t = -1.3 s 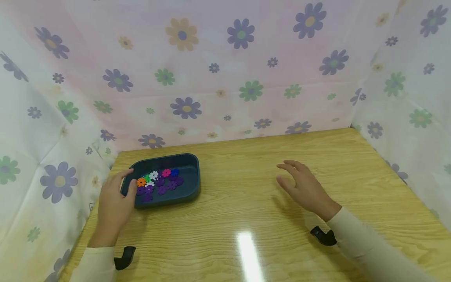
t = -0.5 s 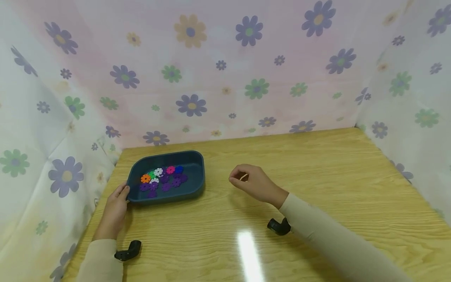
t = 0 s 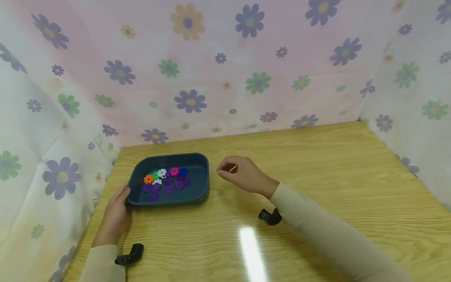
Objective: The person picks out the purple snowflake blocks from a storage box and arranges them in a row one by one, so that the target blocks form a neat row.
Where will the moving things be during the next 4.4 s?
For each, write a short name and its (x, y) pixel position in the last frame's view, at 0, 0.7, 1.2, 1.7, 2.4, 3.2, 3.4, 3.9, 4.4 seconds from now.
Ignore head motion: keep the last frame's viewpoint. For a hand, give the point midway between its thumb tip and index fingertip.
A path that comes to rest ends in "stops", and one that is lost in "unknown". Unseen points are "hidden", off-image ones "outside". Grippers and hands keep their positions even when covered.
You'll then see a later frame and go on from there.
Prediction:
purple snowflake block: (180, 186) (180, 186) (180, 186) (180, 186) (181, 185) (180, 185) (177, 178) (202, 158) (229, 169)
right hand: (221, 174) (187, 176) (178, 185) (180, 186) (181, 188) (184, 188) (181, 183) (205, 161) (233, 169)

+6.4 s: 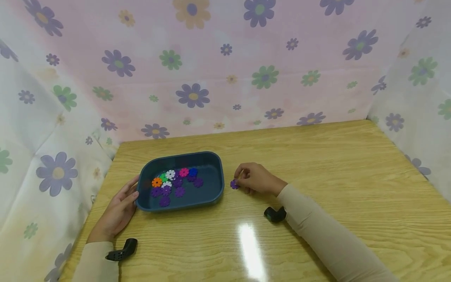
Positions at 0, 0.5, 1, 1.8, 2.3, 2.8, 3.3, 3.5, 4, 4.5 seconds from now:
purple snowflake block: (178, 183) (178, 183) (178, 183) (178, 183) (178, 183) (173, 180) (172, 182) (173, 180) (177, 159) (212, 150)
right hand: (240, 181) (221, 167) (193, 166) (179, 183) (180, 185) (180, 185) (181, 185) (182, 183) (192, 159) (227, 149)

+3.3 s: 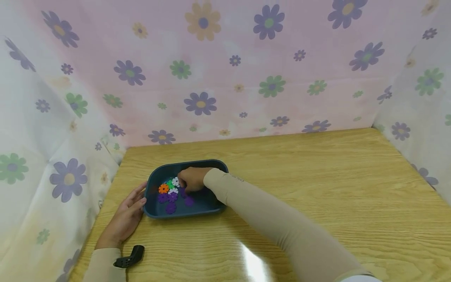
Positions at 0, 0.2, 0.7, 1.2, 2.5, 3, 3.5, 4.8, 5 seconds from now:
purple snowflake block: (183, 190) (185, 188) (197, 168) (227, 158) (251, 185) (253, 190) stops
right hand: (188, 191) (189, 189) (200, 166) (235, 156) (258, 183) (259, 187) stops

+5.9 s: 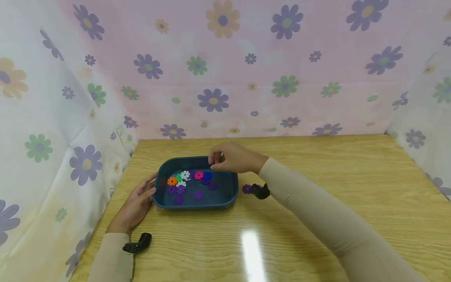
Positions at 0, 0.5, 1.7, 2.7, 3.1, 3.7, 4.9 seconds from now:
purple snowflake block: (179, 200) (179, 200) (179, 198) (186, 169) (221, 152) (260, 164) (270, 188)
right hand: (215, 168) (188, 178) (182, 198) (191, 171) (226, 156) (263, 167) (272, 189)

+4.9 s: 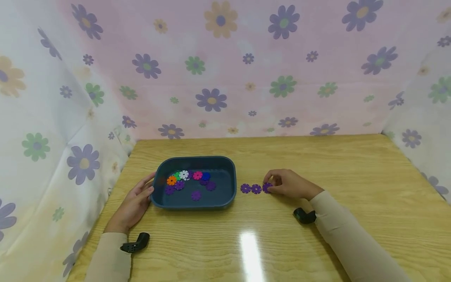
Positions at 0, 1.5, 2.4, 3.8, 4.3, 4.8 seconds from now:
right hand: (270, 188) (270, 185) (207, 155) (182, 183) (180, 185) (184, 186)

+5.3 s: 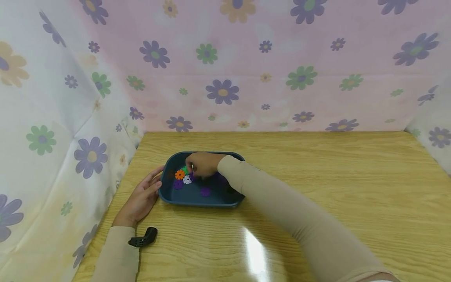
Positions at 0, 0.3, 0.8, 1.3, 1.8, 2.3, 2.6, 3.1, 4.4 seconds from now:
purple snowflake block: (193, 175) (203, 166) (243, 161) (285, 168) (294, 176) (296, 185) (292, 187) stops
right hand: (196, 175) (206, 163) (249, 160) (292, 168) (300, 176) (301, 184) (298, 185) (297, 186) (263, 161)

